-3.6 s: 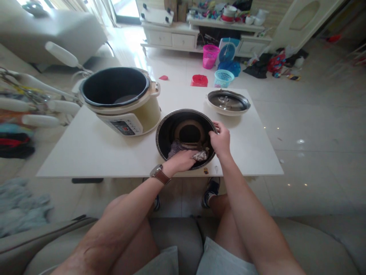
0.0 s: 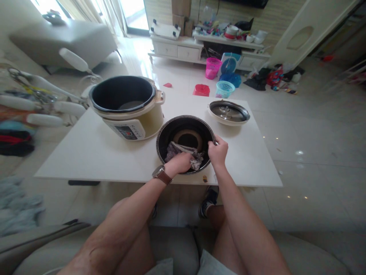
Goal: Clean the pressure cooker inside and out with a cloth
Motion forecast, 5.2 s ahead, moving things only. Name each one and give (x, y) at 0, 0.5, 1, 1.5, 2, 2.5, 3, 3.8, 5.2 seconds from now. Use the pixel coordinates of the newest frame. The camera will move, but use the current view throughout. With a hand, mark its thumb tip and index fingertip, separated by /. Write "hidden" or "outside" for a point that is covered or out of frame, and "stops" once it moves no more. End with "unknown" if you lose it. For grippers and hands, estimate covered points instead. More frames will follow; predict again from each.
brown patterned cloth: (185, 154) (186, 154) (183, 143) (186, 155) (184, 157) (190, 152) (189, 158) (192, 158) (193, 157)
left hand: (187, 162)/(195, 162) (187, 164)/(193, 165) (181, 149)/(190, 137) (187, 164)/(196, 166) (184, 164)/(191, 166) (189, 156)/(202, 150) (189, 168)/(198, 167) (190, 165)/(203, 165) (193, 164)/(207, 164)
right hand: (211, 142)/(207, 135) (213, 143)/(209, 135) (206, 144)/(201, 135) (207, 143)/(202, 134) (207, 144)/(203, 137) (204, 145)/(202, 135) (211, 143)/(208, 133) (210, 147)/(208, 141) (211, 140)/(207, 139)

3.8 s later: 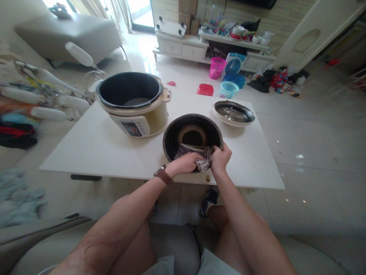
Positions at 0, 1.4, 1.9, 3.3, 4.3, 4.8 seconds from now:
brown patterned cloth: (196, 157) (197, 156) (194, 159) (188, 156) (193, 156) (201, 150)
left hand: (194, 164)/(207, 164) (196, 163)/(210, 164) (192, 165)/(203, 164) (187, 160)/(191, 164) (191, 165)/(200, 164) (203, 154)/(207, 146)

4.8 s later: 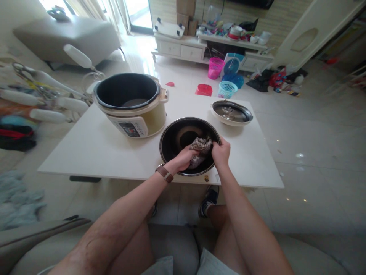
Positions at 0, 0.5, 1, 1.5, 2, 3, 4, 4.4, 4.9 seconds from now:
brown patterned cloth: (199, 150) (187, 154) (186, 154) (186, 154) (187, 154) (189, 155) (191, 153) (199, 155) (191, 158)
left hand: (201, 154)/(206, 146) (184, 163)/(192, 162) (185, 162)/(194, 162) (186, 162)/(194, 164) (185, 162)/(194, 163) (187, 163)/(195, 162) (189, 162)/(199, 161) (199, 160)/(204, 158) (188, 164)/(194, 168)

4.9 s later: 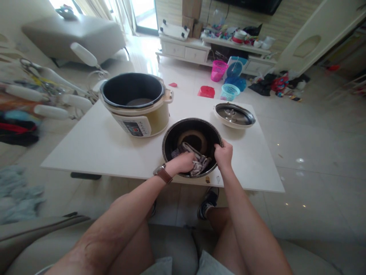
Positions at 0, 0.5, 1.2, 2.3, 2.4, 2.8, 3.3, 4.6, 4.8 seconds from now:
brown patterned cloth: (193, 159) (192, 158) (196, 155) (191, 155) (191, 155) (191, 155) (192, 153) (195, 142) (192, 136)
left hand: (190, 164)/(196, 168) (189, 166)/(196, 166) (194, 161)/(206, 159) (190, 163)/(196, 163) (190, 164)/(196, 163) (189, 163)/(196, 162) (189, 158)/(201, 152) (189, 149)/(198, 142) (189, 144)/(197, 137)
right hand: (216, 144)/(212, 142) (218, 144)/(214, 136) (214, 143)/(211, 137) (216, 146)/(212, 142) (216, 146)/(212, 142) (216, 146)/(212, 143) (215, 145)/(213, 137) (216, 144)/(212, 133) (214, 144)/(210, 132)

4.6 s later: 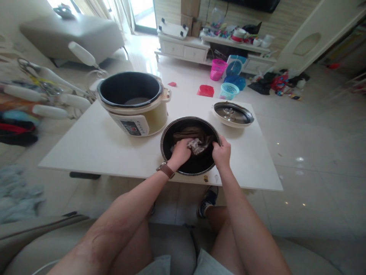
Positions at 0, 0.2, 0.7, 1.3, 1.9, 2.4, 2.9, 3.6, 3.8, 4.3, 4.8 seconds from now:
black inner cooker pot: (190, 145) (188, 145) (191, 144) (189, 141) (194, 146) (189, 147) (192, 145) (201, 142) (201, 144) (198, 143) (198, 144)
brown patterned cloth: (193, 141) (190, 135) (192, 157) (194, 154) (193, 155) (192, 142) (198, 157) (179, 131) (181, 132) (195, 140) (216, 129)
left hand: (187, 148)/(196, 141) (187, 143)/(195, 136) (183, 158)/(189, 162) (192, 161)/(203, 162) (190, 159)/(200, 157) (188, 149)/(200, 138) (189, 159)/(193, 162) (173, 131)/(179, 126) (172, 129)/(179, 125) (188, 132)/(189, 128) (181, 138)/(182, 131)
right hand: (214, 142)/(210, 131) (211, 142)/(208, 131) (214, 141)/(211, 134) (212, 143)/(210, 137) (216, 143)/(213, 138) (213, 143)/(210, 136) (215, 143)/(212, 138) (218, 143)/(217, 140) (218, 144)/(216, 141) (209, 135)/(202, 136) (212, 133)/(215, 130)

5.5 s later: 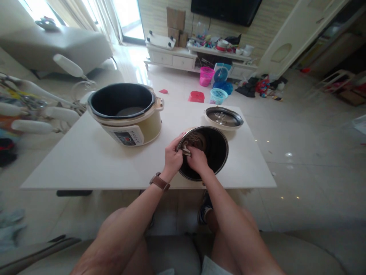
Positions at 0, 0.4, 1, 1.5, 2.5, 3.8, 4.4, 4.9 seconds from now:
black inner cooker pot: (202, 154) (198, 152) (197, 150) (197, 148) (195, 147) (192, 152) (195, 146) (193, 149)
brown patterned cloth: (193, 145) (190, 159) (192, 162) (183, 155) (181, 151) (184, 163) (184, 157) (185, 158)
left hand: (182, 151)/(186, 135) (178, 151)/(184, 134) (179, 144)/(182, 132) (176, 144)/(177, 141) (174, 144)/(176, 141) (171, 142)/(174, 134) (177, 144)/(179, 138) (172, 144)/(174, 135)
right hand: (189, 155)/(182, 148) (196, 162)/(190, 158) (198, 166)/(193, 163) (185, 163)/(180, 161) (182, 160)/(176, 157) (189, 167)/(183, 165) stops

